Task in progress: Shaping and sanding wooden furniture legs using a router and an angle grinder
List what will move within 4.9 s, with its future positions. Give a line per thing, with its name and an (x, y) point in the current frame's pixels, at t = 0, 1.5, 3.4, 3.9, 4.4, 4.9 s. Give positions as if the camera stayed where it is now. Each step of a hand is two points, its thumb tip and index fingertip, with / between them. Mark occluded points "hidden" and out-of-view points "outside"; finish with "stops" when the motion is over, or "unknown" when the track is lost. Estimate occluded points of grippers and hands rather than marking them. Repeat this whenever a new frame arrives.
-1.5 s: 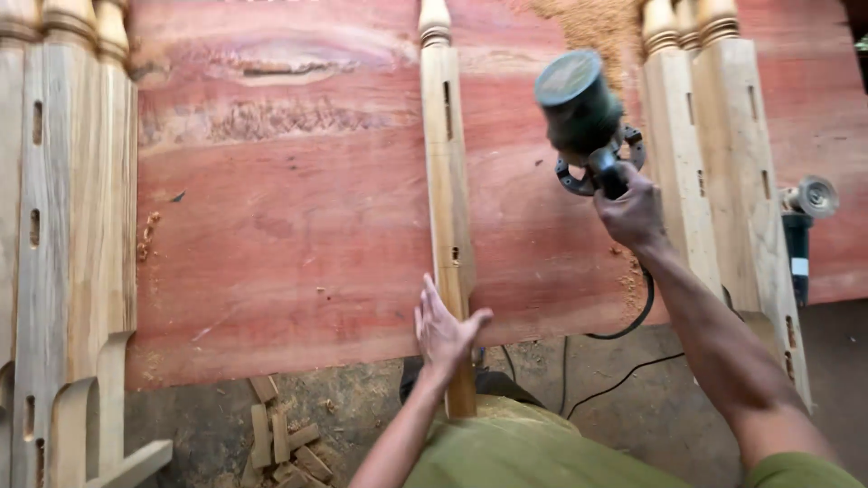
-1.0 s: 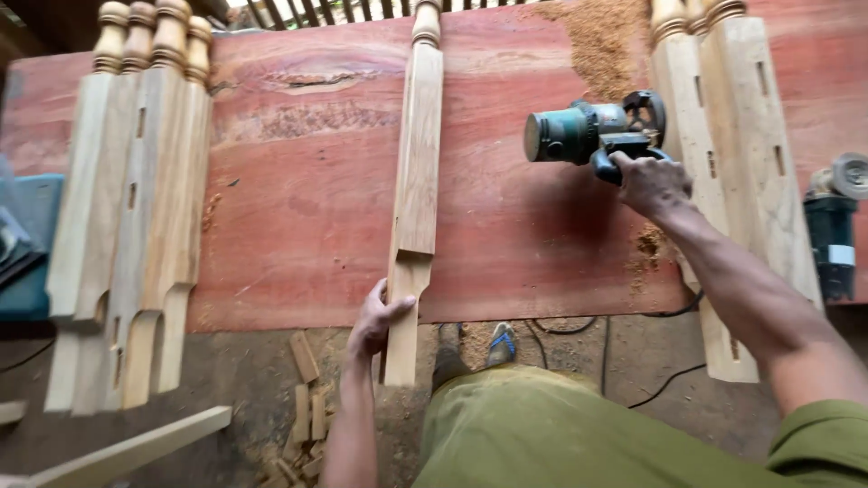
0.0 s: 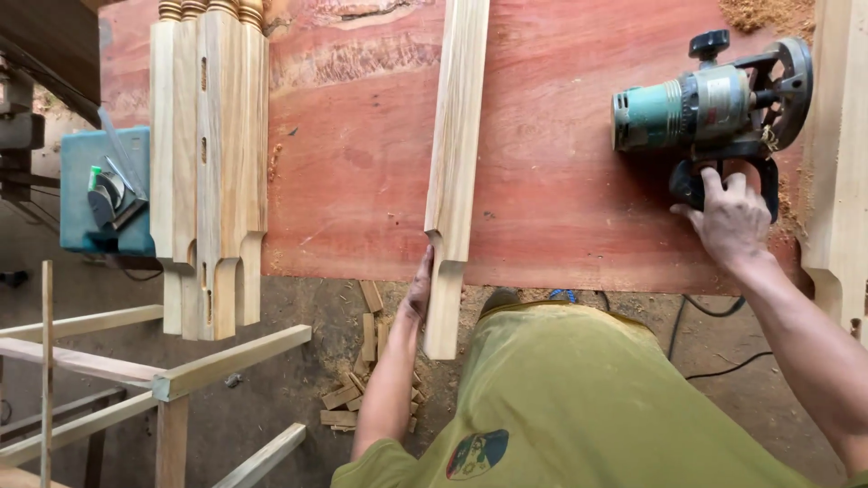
wooden furniture leg with turned end and mortises: (460, 108) (498, 89) (494, 236) (467, 257) (467, 257) (489, 249)
teal plunge router: (712, 108) (660, 213) stops
teal angle grinder with sanding disc: hidden hidden hidden (657, 412) (596, 352) (488, 356)
left hand: (425, 246)/(463, 275) (467, 104)/(486, 78) (456, 249)/(466, 228) (524, 456)/(552, 453) (476, 422)/(494, 420) (316, 254)/(320, 236)
right hand: (671, 212)/(710, 176) (493, 178)/(533, 131) unknown

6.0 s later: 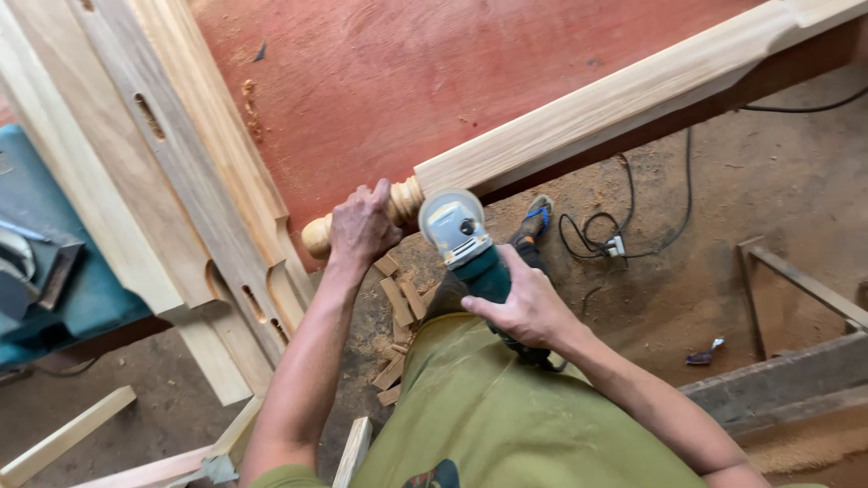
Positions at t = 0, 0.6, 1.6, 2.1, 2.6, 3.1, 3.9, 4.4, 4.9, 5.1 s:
wooden furniture leg with turned end and mortises: (597, 114) (594, 118) (581, 121) (585, 113) (604, 97) (592, 107) (598, 101) (590, 102) (579, 106) (574, 106)
teal angle grinder with sanding disc: (477, 266) (534, 248) (762, 163) outside (540, 230) (481, 247) (464, 239) (479, 233) (508, 216) (564, 194)
left hand: (384, 228)/(382, 202) (385, 234)/(381, 202) (410, 230)/(392, 196) (403, 224)/(391, 192) (391, 222)/(378, 193) (385, 224)/(376, 195) (395, 213)/(381, 184) (394, 212)/(381, 183) (389, 216)/(375, 185) (387, 217)/(374, 186)
right hand: (461, 301)/(481, 259) (516, 279)/(532, 243) (738, 177)/(747, 159) (834, 138)/(848, 124) (523, 265)/(539, 227) (462, 278)/(482, 240) (444, 270)/(466, 231) (455, 263)/(479, 227) (488, 245)/(506, 210) (540, 219)/(559, 191)

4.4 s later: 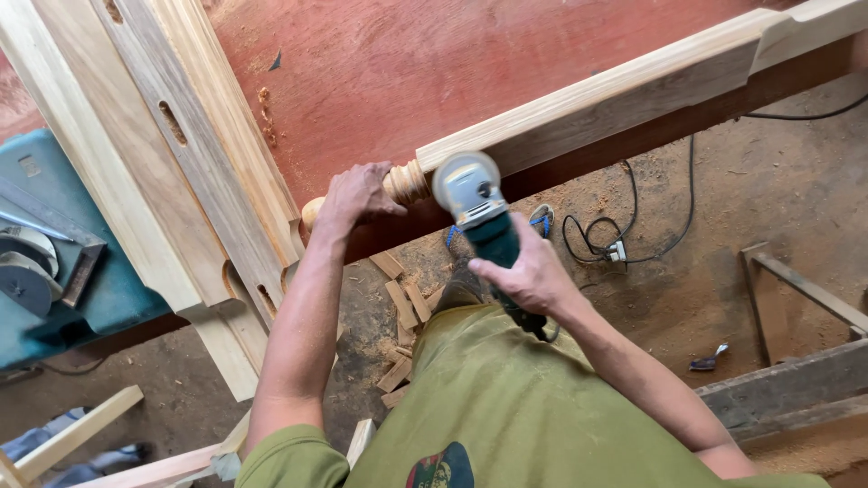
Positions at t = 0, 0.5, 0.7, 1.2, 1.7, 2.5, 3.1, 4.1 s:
wooden furniture leg with turned end and mortises: (597, 108) (591, 110) (586, 110) (586, 116) (584, 129) (578, 134) (581, 124) (589, 119)
teal angle grinder with sanding disc: (490, 233) (518, 217) (572, 197) (689, 175) (540, 233) (733, 180) (574, 216) (624, 200)
left hand: (405, 214)/(392, 185) (400, 217)/(387, 187) (398, 218)/(385, 188) (396, 226)/(383, 194) (385, 233)/(378, 206) (390, 232)/(383, 201) (393, 230)/(381, 200) (408, 225)/(397, 193)
right hand: (467, 261)/(490, 228) (499, 245)/(516, 211) (549, 220)/(568, 193) (653, 192)/(677, 171) (531, 265)/(543, 229) (695, 194)/(719, 172) (562, 244)/(572, 215) (615, 224)/(617, 198)

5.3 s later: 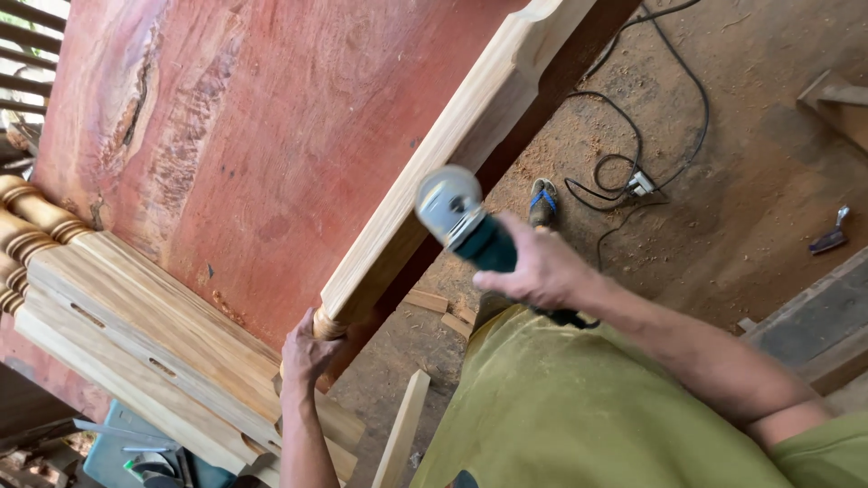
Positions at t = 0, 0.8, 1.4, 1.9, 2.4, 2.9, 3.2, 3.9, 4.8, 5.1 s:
wooden furniture leg with turned end and mortises: (437, 169) (427, 162) (429, 168) (445, 175) (455, 164) (446, 177) (448, 175) (456, 169) (463, 180) (467, 177)
teal angle grinder with sanding disc: (480, 239) (596, 111) (477, 223) (461, 306) (464, 317) (403, 335) (390, 341) (496, 251) (426, 333) (467, 298)
left hand: (344, 337)/(329, 312) (337, 339)/(329, 311) (342, 336)/(324, 313) (321, 333)/(304, 311) (332, 327)/(324, 314) (325, 338)/(316, 326) (324, 335)/(316, 322) (330, 332)/(321, 321) (335, 329)/(323, 321) (338, 327)/(325, 323)
right hand: (478, 276)/(488, 229) (568, 139)/(585, 116) (461, 254)/(482, 215) (445, 343)/(461, 294) (439, 355)/(463, 305) (396, 371)/(407, 322) (387, 374)/(397, 326) (469, 286)/(493, 243) (414, 368)/(431, 319) (448, 331)/(469, 286)

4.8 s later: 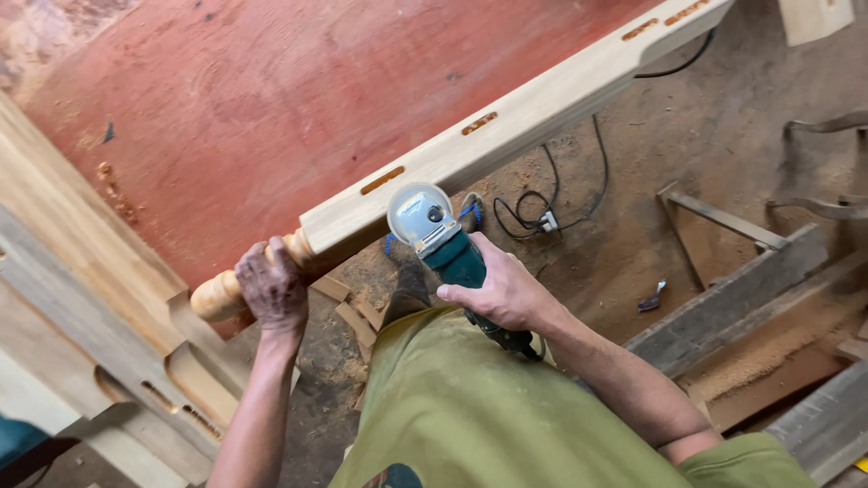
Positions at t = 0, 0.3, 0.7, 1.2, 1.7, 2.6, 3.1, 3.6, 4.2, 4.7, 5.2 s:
wooden furniture leg with turned end and mortises: (486, 136) (485, 137) (475, 144) (466, 140) (471, 137) (468, 135) (467, 134) (466, 130) (452, 138) (459, 140) (461, 138)
teal angle grinder with sanding disc: (453, 259) (512, 229) (635, 168) (671, 147) (552, 202) (534, 202) (463, 230) (533, 186) (691, 107) (630, 150) (540, 202)
left hand: (282, 258)/(274, 242) (287, 256)/(276, 245) (293, 256)/(274, 247) (298, 256)/(270, 243) (294, 256)/(270, 243) (297, 254)/(272, 233) (306, 260)/(272, 228) (303, 258)/(275, 226) (303, 266)/(275, 231) stops
right hand: (439, 290)/(453, 249) (492, 255)/(506, 222) (610, 186)/(621, 166) (636, 158)/(651, 141) (530, 226)/(545, 198) (514, 226)/(528, 196) (455, 262)/(464, 221) (526, 210)/(532, 183) (664, 119)/(669, 108) (603, 170)/(613, 149) (535, 230)/(540, 197)

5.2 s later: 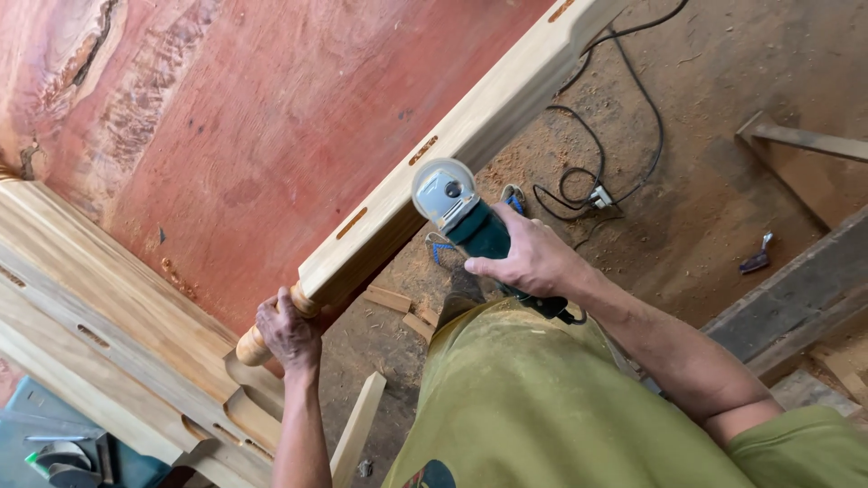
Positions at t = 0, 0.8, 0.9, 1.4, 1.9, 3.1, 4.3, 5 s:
teal angle grinder with sanding disc: (475, 229) (598, 125) (572, 141) (419, 261) (427, 253) (794, 111) (764, 20) outside
left hand: (322, 307)/(287, 290) (321, 309)/(286, 288) (321, 308)/(286, 286) (304, 302)/(284, 282) (310, 300)/(283, 284) (429, 241)/(359, 189) (714, 179)/(755, 116) (628, 51)/outside
right hand: (466, 262)/(482, 220) (569, 145)/(592, 117) (540, 167)/(564, 137) (405, 294)/(426, 256) (410, 284)/(434, 247) (758, 125)/(766, 109) outside/(721, 23) outside

